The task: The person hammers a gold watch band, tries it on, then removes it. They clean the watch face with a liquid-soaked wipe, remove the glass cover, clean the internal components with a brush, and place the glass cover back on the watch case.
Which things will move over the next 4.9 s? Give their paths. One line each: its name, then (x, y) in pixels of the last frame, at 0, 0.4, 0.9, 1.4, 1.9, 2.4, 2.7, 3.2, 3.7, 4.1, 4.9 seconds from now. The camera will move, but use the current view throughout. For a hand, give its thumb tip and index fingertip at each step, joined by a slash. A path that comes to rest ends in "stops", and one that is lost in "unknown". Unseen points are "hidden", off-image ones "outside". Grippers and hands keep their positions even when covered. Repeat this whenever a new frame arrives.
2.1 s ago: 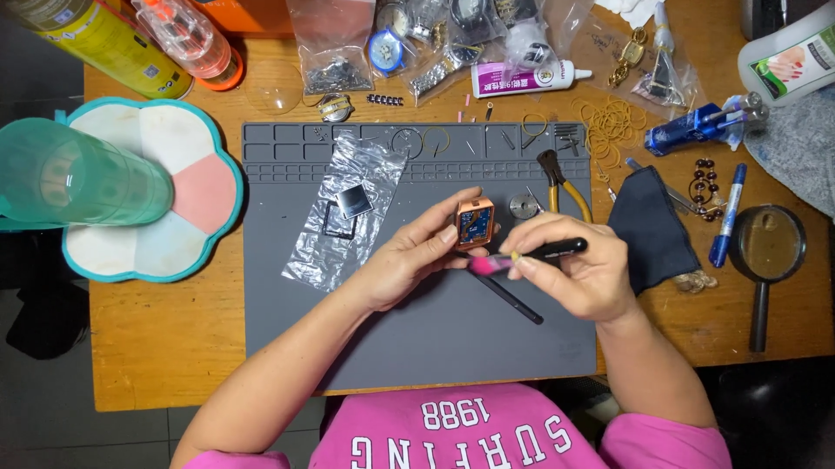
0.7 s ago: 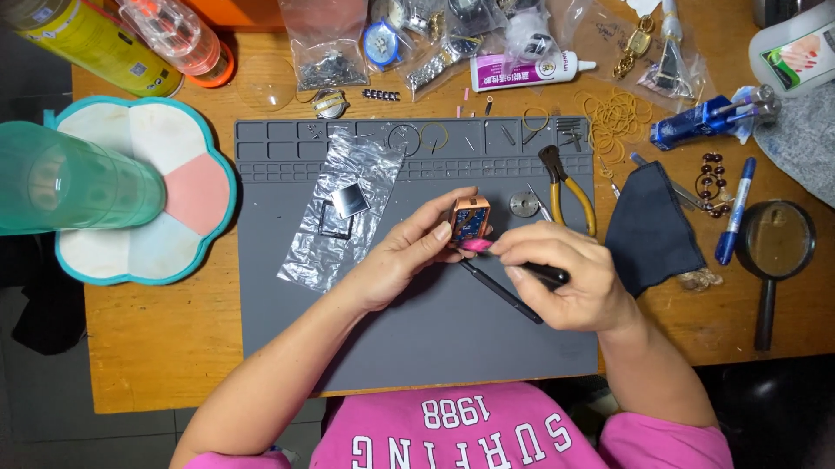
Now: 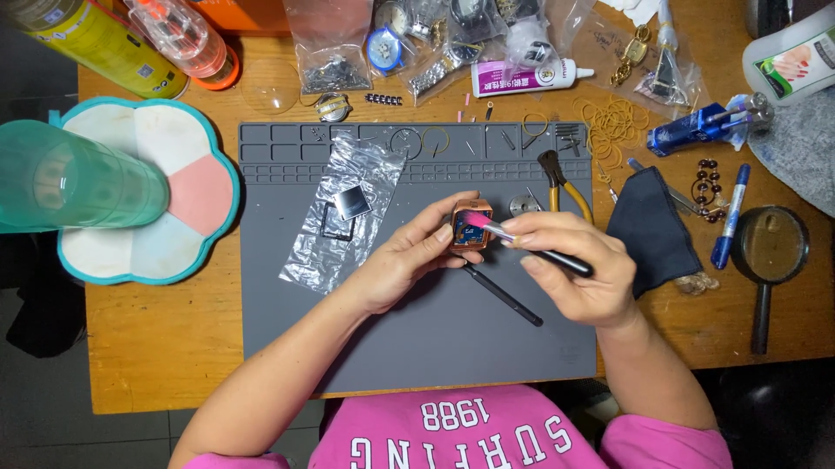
rose-gold watch case: (471, 227) (463, 219) (464, 219) (401, 183) (454, 248) (458, 267) stops
pink-bristled brush with black handle: (527, 244) (526, 274) (521, 261) (576, 181) (587, 190) stops
black tweezers: (502, 294) (502, 294) (502, 294) (502, 294) (489, 288) (520, 262) stops
square black display panel with white back: (351, 202) (351, 202) (351, 202) (351, 202) (351, 202) (351, 202) (351, 202) (348, 205) (365, 204) (472, 247) (470, 262)
left hand: (449, 224)/(472, 189) (442, 219)/(465, 186) (442, 219)/(464, 185) (378, 183)/(396, 143) (444, 235)/(458, 227) (453, 269)/(449, 252) (451, 271)/(446, 253) (348, 217)/(323, 184) (372, 224)/(352, 196) (473, 266)/(455, 238) (336, 247)/(328, 215)
right hand: (523, 259)/(516, 255) (521, 270)/(512, 270) (512, 258)/(509, 257) (562, 202)/(573, 199) (487, 286)/(507, 279) (519, 255)/(540, 262) (519, 258)/(540, 262) (520, 254)/(544, 261) (523, 253)/(546, 253) (496, 263)/(491, 257) (490, 253)/(484, 261)

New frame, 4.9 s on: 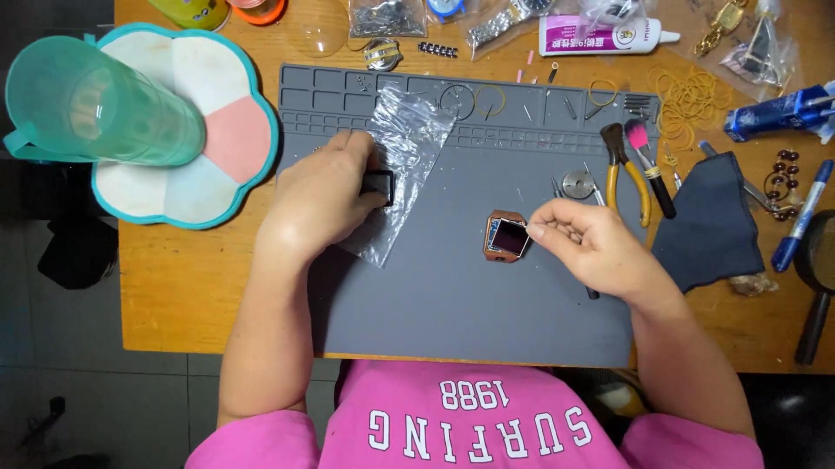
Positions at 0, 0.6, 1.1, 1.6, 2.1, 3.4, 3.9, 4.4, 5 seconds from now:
square black display panel with white back: (510, 237) (505, 241) (540, 224) (517, 232) (525, 223) (501, 242) (501, 242) (506, 234) (508, 233)
black-bordered square glass cover: (377, 188) (458, 223) hidden hidden hidden hidden hidden hidden hidden
left hand: (375, 206)/(370, 172) (458, 201)/(461, 206) (476, 182)/(478, 215) (509, 241)/(510, 245) (489, 226)/(486, 230) (480, 266)/(487, 219) (481, 234)/(482, 219) (491, 244)/(484, 219) (494, 240)/(481, 224)
right hand: (537, 229)/(529, 237) (531, 230)/(523, 238) (553, 251)/(554, 240) (538, 263)/(530, 253) (552, 226)/(549, 225) (525, 237)/(519, 232) (526, 237)/(523, 232) (547, 258)/(525, 251) (547, 262)/(518, 249)

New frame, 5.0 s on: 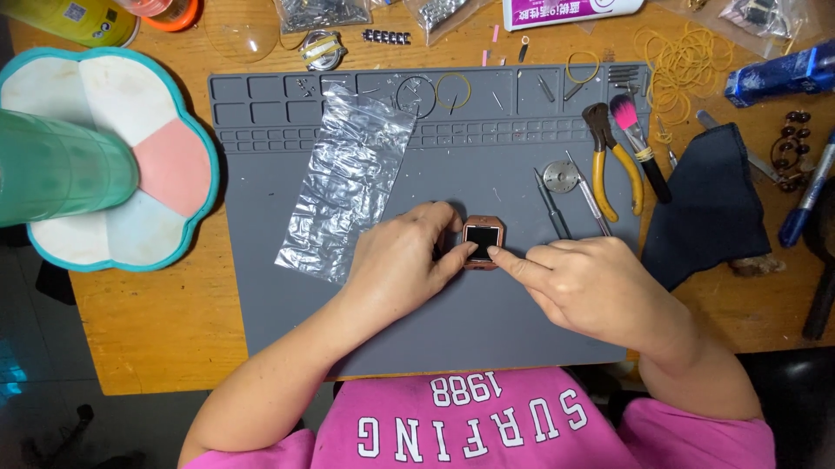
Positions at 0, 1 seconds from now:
rose-gold watch case: (483, 242) (469, 266)
square black display panel with white back: (481, 241) (468, 264)
left hand: (467, 251)/(453, 233) (342, 153)/(474, 160)
right hand: (527, 270)/(495, 257) (507, 262)/(511, 241)

